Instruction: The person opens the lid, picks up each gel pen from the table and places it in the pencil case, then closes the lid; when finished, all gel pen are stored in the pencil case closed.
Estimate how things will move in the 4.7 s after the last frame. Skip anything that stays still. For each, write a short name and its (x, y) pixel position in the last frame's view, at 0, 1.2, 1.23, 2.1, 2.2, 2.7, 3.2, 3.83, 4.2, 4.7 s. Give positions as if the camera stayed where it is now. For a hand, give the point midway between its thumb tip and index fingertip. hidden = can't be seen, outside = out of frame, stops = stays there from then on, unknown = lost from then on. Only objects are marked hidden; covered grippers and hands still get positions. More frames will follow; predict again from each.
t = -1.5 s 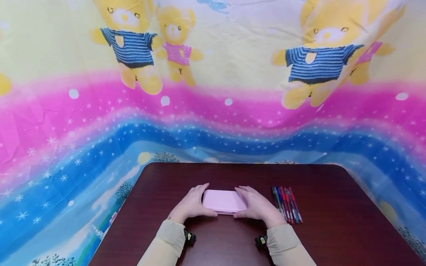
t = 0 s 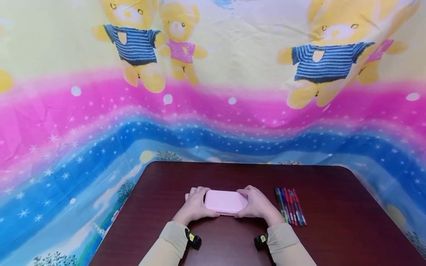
pink pencil case: (226, 202) (231, 204) (230, 204) (231, 198) (232, 197) stops
right hand: (238, 204) (242, 196) (242, 195) (245, 177) (245, 175) (244, 171) (245, 171) (276, 173) (300, 201) (303, 211)

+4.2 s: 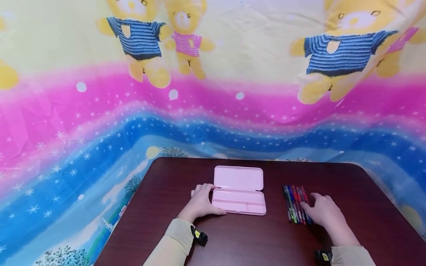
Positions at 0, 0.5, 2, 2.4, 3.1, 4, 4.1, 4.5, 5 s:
clear gel pen with red cap: (306, 199) (308, 203) (253, 189) (239, 191) (240, 195) stops
right hand: (310, 200) (313, 210) (261, 194) (246, 194) (246, 198) (312, 204) (314, 208) (313, 212) (309, 212)

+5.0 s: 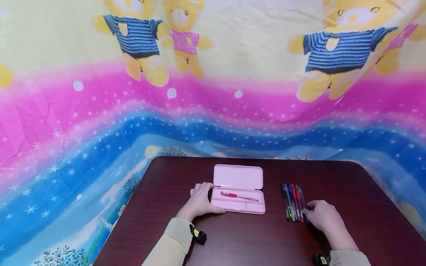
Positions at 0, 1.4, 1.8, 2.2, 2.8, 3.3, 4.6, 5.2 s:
clear gel pen with teal grip: (304, 204) (240, 191) (238, 196) (239, 197) stops
red gel pen: (300, 202) (300, 202) (300, 202) (300, 202) (300, 202) hidden (300, 200) (300, 193)
right hand: (309, 210) (253, 196) (247, 198) (248, 201) (247, 200) (284, 178) (303, 191) (304, 189)

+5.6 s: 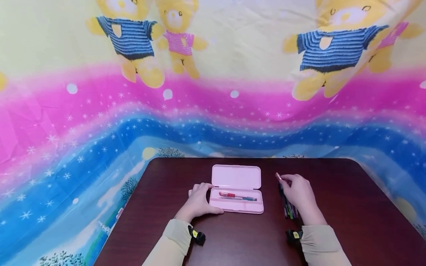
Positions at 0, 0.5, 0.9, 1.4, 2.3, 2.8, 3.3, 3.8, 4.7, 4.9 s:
red gel pen: (283, 184) (249, 187) (236, 192) (231, 194) (239, 193) stops
red gel pen: (293, 199) (293, 199) (293, 199) (293, 199) (293, 199) (292, 194) (291, 189) (292, 191) (278, 182) (266, 179)
right hand: (283, 180) (248, 186) (236, 194) (231, 196) (249, 189) (287, 184) (294, 190) (293, 190) (277, 181) (266, 180)

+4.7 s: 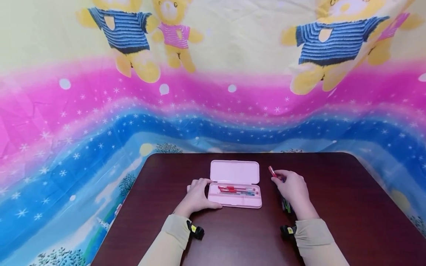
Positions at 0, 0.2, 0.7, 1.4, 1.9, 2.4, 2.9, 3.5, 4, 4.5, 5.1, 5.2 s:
red gel pen: (276, 177) (264, 175) (237, 182) (228, 187) (228, 188) (235, 189) stops
blue-purple gel pen: (286, 191) (286, 191) (286, 191) (286, 191) (286, 191) (286, 191) (286, 191) (287, 186) (288, 186) (284, 181) (250, 178) (243, 180)
right hand: (276, 176) (264, 175) (237, 185) (227, 190) (227, 190) (250, 180) (285, 183) (290, 185) (289, 185) (283, 180) (248, 180) (242, 182)

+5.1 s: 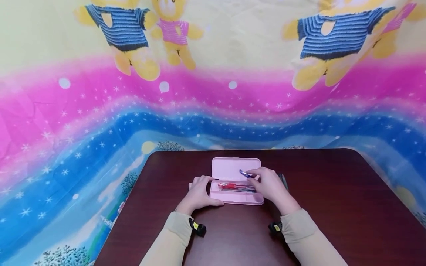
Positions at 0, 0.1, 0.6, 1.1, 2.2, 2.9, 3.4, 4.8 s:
blue-purple gel pen: (251, 176) (245, 178) (229, 185) (227, 187) (235, 190) stops
gel pen with green grip: (284, 181) (284, 181) (284, 181) (284, 181) (284, 181) (284, 181) (288, 195) (261, 176)
right hand: (250, 177) (244, 179) (227, 186) (227, 186) (263, 179) (292, 192) (294, 194) (268, 175)

